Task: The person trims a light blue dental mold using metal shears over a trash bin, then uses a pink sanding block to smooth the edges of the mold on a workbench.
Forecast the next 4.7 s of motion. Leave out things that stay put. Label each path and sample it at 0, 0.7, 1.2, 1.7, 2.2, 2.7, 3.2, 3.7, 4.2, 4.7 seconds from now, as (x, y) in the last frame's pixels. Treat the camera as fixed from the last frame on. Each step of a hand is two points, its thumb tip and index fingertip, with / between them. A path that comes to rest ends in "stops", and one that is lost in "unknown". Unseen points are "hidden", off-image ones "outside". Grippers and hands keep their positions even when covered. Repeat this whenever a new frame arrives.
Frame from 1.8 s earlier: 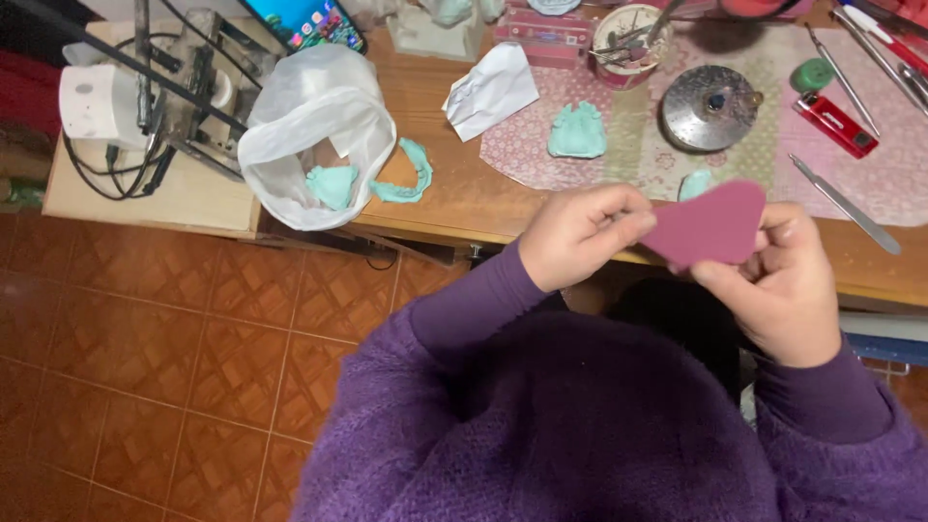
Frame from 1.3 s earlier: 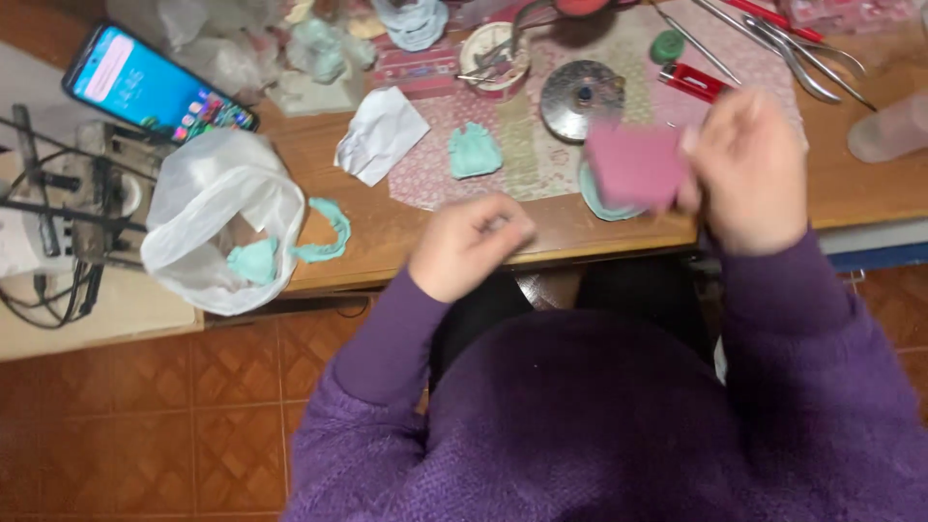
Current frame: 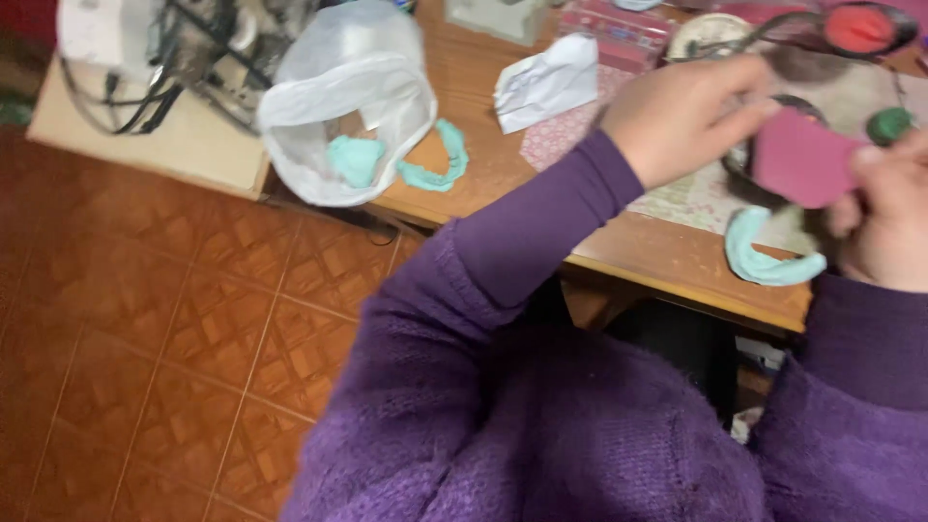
pink wax sheet: (803, 158) (816, 147) (766, 157) (798, 147) (725, 150) (759, 143) (829, 137) (809, 145) (783, 153) (778, 129)
left hand: (763, 101)/(754, 93) (735, 116)/(728, 122) (704, 65)/(719, 97) (696, 74)/(707, 103) (685, 123)/(686, 135) (710, 132)/(709, 127) (711, 142)/(727, 88) (706, 123)/(708, 89) (735, 138)/(714, 143) (725, 118)/(716, 138)
right hand: (883, 160)/(895, 161) (880, 151)/(919, 153) (844, 148)/(876, 146) (847, 148)/(877, 149) (826, 149)/(855, 150) (849, 152)/(849, 151) (852, 166)/(881, 168) (842, 170)/(872, 170) (824, 178)/(863, 180) (879, 153)/(902, 155)

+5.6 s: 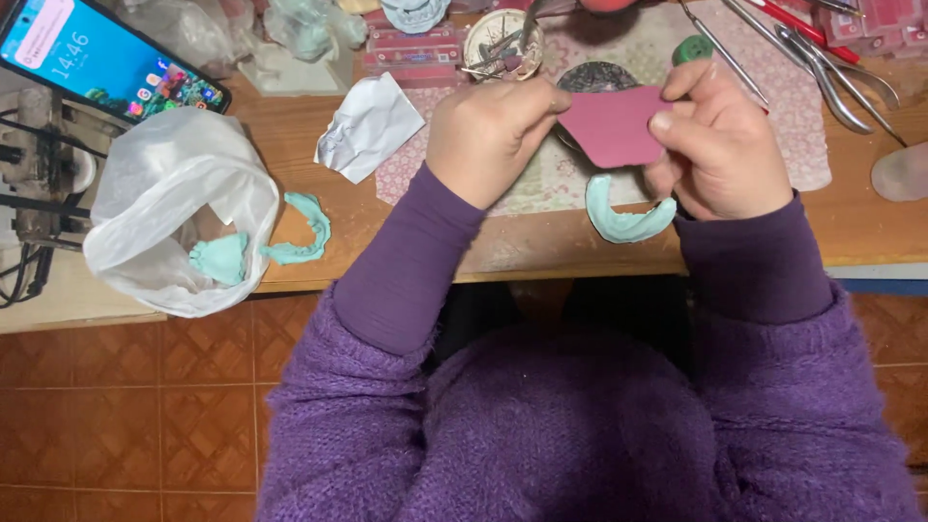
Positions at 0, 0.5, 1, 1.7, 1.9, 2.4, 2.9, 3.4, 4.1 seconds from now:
pink wax sheet: (613, 125) (660, 95) (649, 100) (572, 141) (570, 135) (635, 91) (606, 125) (633, 88) (563, 114)
left hand: (553, 103)/(552, 98) (549, 97)/(542, 80) (542, 103)/(528, 91) (525, 119)/(523, 148) (526, 120)/(524, 145) (555, 136)/(551, 112) (533, 115)/(515, 95) (535, 120)/(516, 118) (519, 119)/(522, 143)
right hand: (665, 115)/(678, 91) (693, 104)/(722, 88) (683, 105)/(715, 93) (654, 112)/(681, 101) (656, 113)/(682, 101) (671, 116)/(694, 99) (648, 138)/(677, 123) (657, 119)/(686, 110) (653, 109)/(678, 106)

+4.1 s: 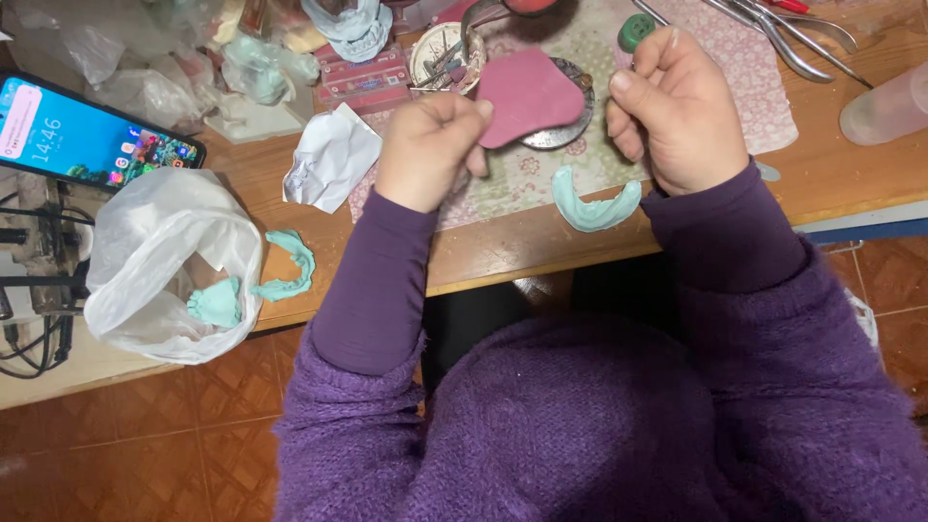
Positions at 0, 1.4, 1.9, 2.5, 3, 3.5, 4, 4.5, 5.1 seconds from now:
pink wax sheet: (526, 97) (595, 74) (514, 103) (553, 108) (568, 91) (590, 69) (530, 102) (547, 105) (574, 108)
left hand: (483, 109)/(490, 133) (487, 107)/(470, 88) (469, 101)/(479, 123) (507, 129)/(505, 115) (488, 101)/(468, 93) (494, 98)/(482, 92) (490, 108)/(495, 133) (499, 115)/(495, 94) (495, 98)/(477, 84)
right hand: (618, 81)/(642, 73) (634, 76)/(660, 54) (615, 78)/(641, 65) (610, 104)/(615, 88) (620, 99)/(637, 79) (630, 89)/(657, 70) (614, 81)/(641, 69) (629, 66)/(619, 67) (627, 83)/(650, 61)

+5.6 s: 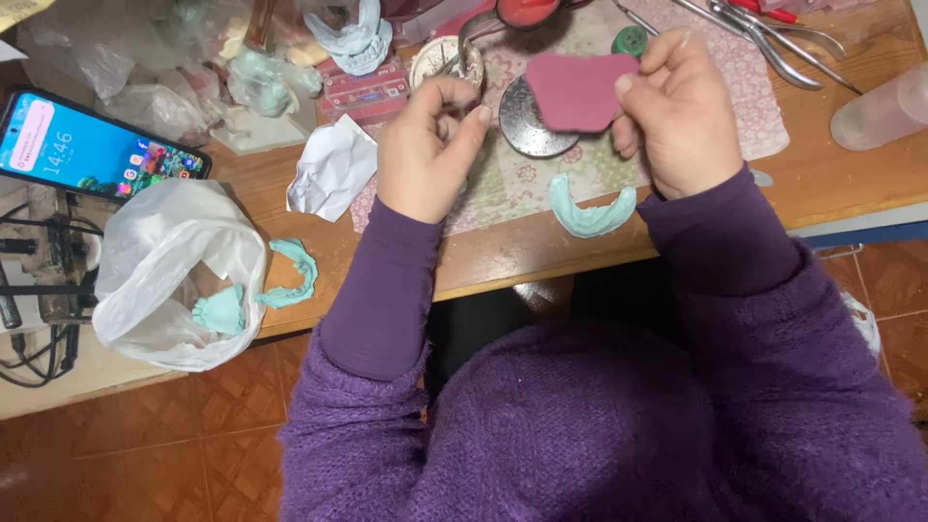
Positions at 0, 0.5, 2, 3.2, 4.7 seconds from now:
pink wax sheet: (579, 91) (515, 129) (563, 105) (537, 145) (518, 144)
left hand: (485, 122)/(475, 107) (470, 128)/(480, 150) (480, 122)/(467, 122) (489, 140)/(486, 128) (469, 128)/(478, 150)
right hand: (621, 93)/(643, 74) (606, 113)/(629, 97) (609, 114)/(628, 102) (588, 127)/(593, 101) (592, 115)/(609, 95)

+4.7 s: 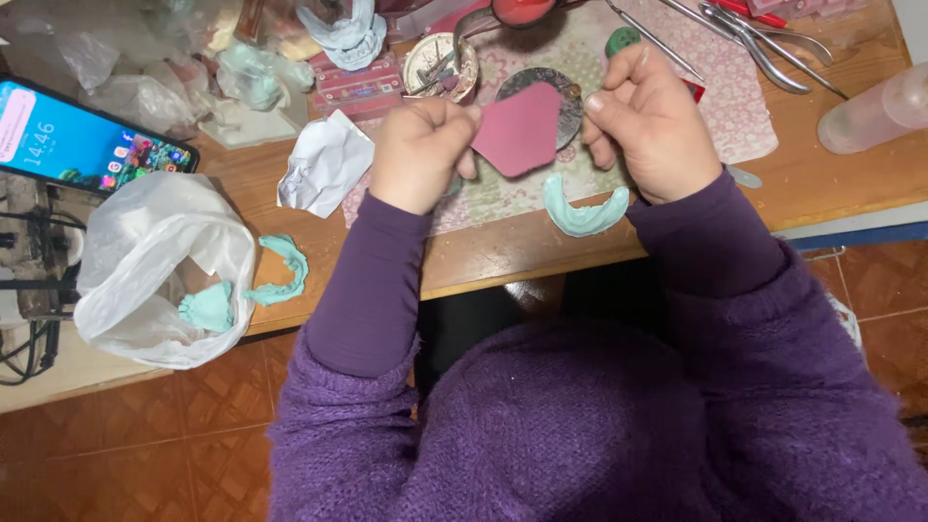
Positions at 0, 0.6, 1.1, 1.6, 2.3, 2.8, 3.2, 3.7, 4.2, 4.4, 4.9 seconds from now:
pink wax sheet: (518, 130) (545, 121) (554, 107) (589, 69) (528, 115) (534, 101) (551, 133) (584, 85) (555, 122) (544, 142) (507, 118)
left hand: (467, 112)/(476, 136) (502, 145)/(497, 128) (489, 118)/(461, 113) (478, 112)/(458, 115) (484, 125)/(488, 151) (492, 129)/(488, 136) (499, 133)/(488, 116) (489, 121)/(475, 106) (491, 119)/(485, 127) (493, 129)/(495, 151) (456, 110)/(460, 133)
right hand: (597, 103)/(615, 83) (599, 114)/(604, 94) (607, 110)/(626, 91) (631, 88)/(648, 76) (596, 107)/(618, 95) (607, 82)/(602, 96) (599, 109)/(614, 78) (628, 85)/(648, 68) (603, 107)/(627, 89) (593, 114)/(617, 102) (609, 89)/(629, 82)

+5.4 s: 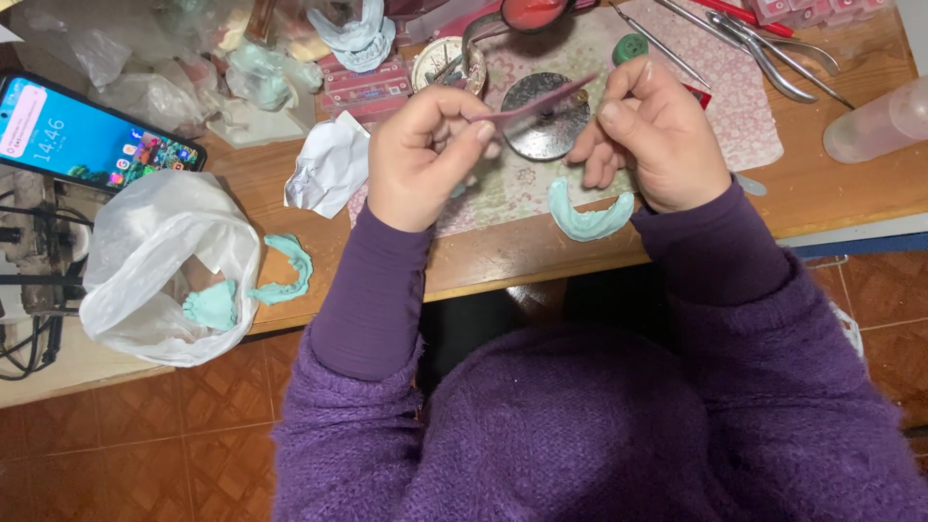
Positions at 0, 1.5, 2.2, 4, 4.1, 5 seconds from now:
pink wax sheet: (534, 106) (544, 121) (621, 65) (669, 35) (663, 39) (588, 104)
left hand: (489, 132)/(487, 116) (511, 119)/(506, 63) (540, 121)/(535, 111) unknown
right hand: (609, 107)/(616, 103) (602, 133)/(606, 85) (683, 69)/(691, 71) (732, 56)/(726, 40) (728, 58)/(730, 31) (645, 79)/(646, 57)

